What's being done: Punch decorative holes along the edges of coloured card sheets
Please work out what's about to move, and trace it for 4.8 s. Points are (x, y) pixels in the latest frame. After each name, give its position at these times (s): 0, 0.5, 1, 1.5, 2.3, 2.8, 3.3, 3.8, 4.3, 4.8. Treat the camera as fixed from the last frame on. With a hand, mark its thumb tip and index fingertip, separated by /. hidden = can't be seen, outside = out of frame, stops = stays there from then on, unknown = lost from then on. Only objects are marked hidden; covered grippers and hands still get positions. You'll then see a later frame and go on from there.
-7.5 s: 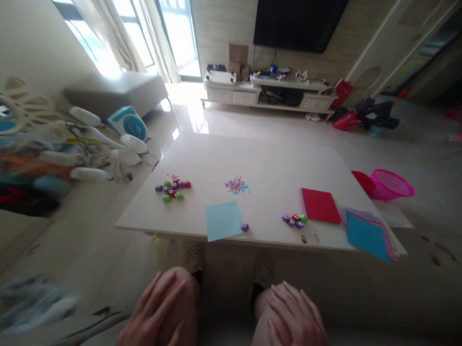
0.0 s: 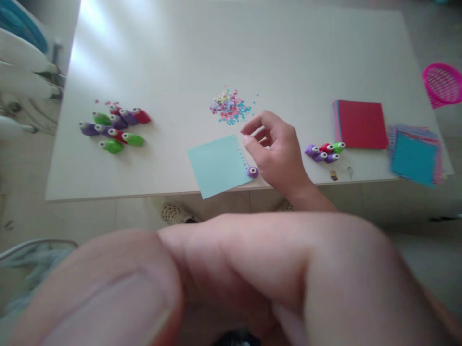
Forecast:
right hand: (248, 137)/(246, 137) (240, 136)/(237, 137) (246, 133)/(246, 136) (255, 177)/(252, 171) (261, 174)/(251, 174) (253, 176)/(248, 171) (251, 174)/(252, 174) (253, 175)/(254, 175) (250, 173)/(250, 174) (250, 174)/(259, 172)

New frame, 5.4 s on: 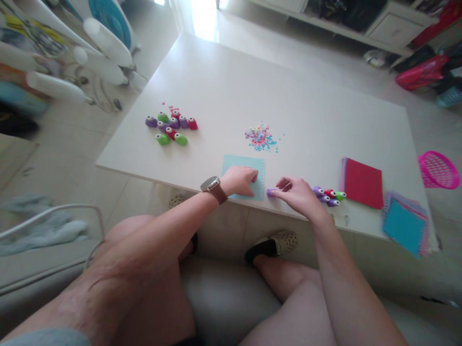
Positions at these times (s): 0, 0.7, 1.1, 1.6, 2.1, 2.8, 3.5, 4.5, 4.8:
purple craft punch: (271, 193) (280, 193) (280, 192) (279, 192) (294, 193) (315, 195) stops
green craft punch: (181, 139) (181, 139) (181, 139) (181, 139) (181, 139) hidden hidden (277, 185) (272, 192)
left hand: (253, 194)/(253, 183) (253, 195)/(253, 183) (253, 195)/(252, 183) (253, 195)/(252, 184) (253, 195)/(252, 184) (207, 149)/(197, 136) (210, 152)/(212, 145) (247, 205)/(249, 197) (246, 199)/(249, 197)
right hand: (271, 193)/(274, 190) (281, 196)/(271, 190) (278, 189)/(272, 173) (278, 194)/(273, 192) (299, 190)/(302, 197) (279, 188)/(280, 190) (278, 185)/(279, 187) (279, 189)/(272, 183) (275, 196)/(270, 192)

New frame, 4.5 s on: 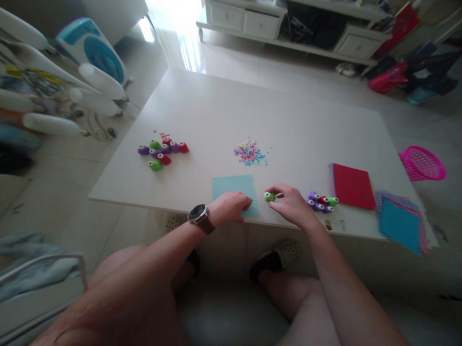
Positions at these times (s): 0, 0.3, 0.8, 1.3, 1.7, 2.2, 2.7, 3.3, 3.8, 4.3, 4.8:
green craft punch: (270, 197) (266, 204) (264, 206) (264, 206) (262, 211) (259, 213) (257, 213) (257, 213) (257, 212) (256, 214) (262, 208)
left hand: (243, 221)/(244, 212) (241, 215)/(244, 213) (242, 214)/(245, 212) (242, 214)/(245, 211) (245, 216)/(246, 211) (244, 215)/(246, 211) (244, 215)/(246, 211) (244, 214)/(246, 211) (259, 213)/(247, 211) (260, 209)/(248, 209) (257, 205)/(247, 209)
right hand: (272, 202)/(264, 196) (269, 209)/(264, 205) (267, 211)/(264, 208) (266, 211)/(264, 209) (268, 215)/(260, 213) (261, 213)/(262, 212) (259, 214)/(258, 213) (260, 213)/(260, 212) (257, 213)/(259, 212) (257, 214)/(262, 209) (264, 208)/(267, 204)

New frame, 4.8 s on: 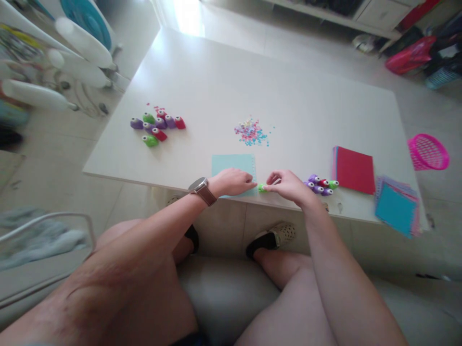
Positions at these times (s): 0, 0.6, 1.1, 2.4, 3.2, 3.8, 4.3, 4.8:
light blue card sheet: (234, 174) (228, 180) (227, 181) (232, 170) (234, 175) stops
green craft punch: (261, 187) (277, 183) (275, 184) (306, 176) stops
left hand: (256, 185)/(246, 189) (246, 189)/(243, 186) (246, 189)/(242, 186) (248, 174)/(249, 174) (246, 170)/(248, 164) (210, 142)/(200, 129) (195, 136)/(182, 125) (196, 140)/(187, 131)
right hand: (263, 189)/(266, 185) (282, 187)/(273, 183) (272, 187)/(263, 176) (272, 180)/(272, 176) (265, 186)/(266, 172) stops

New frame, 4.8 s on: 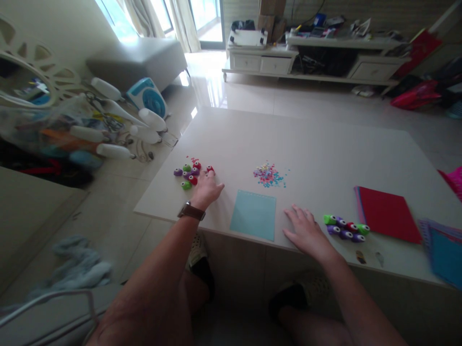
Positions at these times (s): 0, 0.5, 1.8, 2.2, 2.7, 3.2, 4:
light blue card sheet: (253, 215) (253, 215) (253, 215) (253, 218) (249, 229) (252, 231) (254, 233)
left hand: (222, 183)/(215, 176) (221, 186)/(223, 177) (278, 221)/(272, 211) (263, 228)/(261, 222) (257, 211)/(257, 202) (263, 212)/(266, 213) (267, 215)/(271, 208)
right hand: (287, 228)/(286, 211) (288, 227)/(286, 212) (281, 220)/(271, 207) (285, 218)/(279, 211) (287, 220)/(279, 213) (285, 220)/(281, 217) (283, 220)/(281, 218)

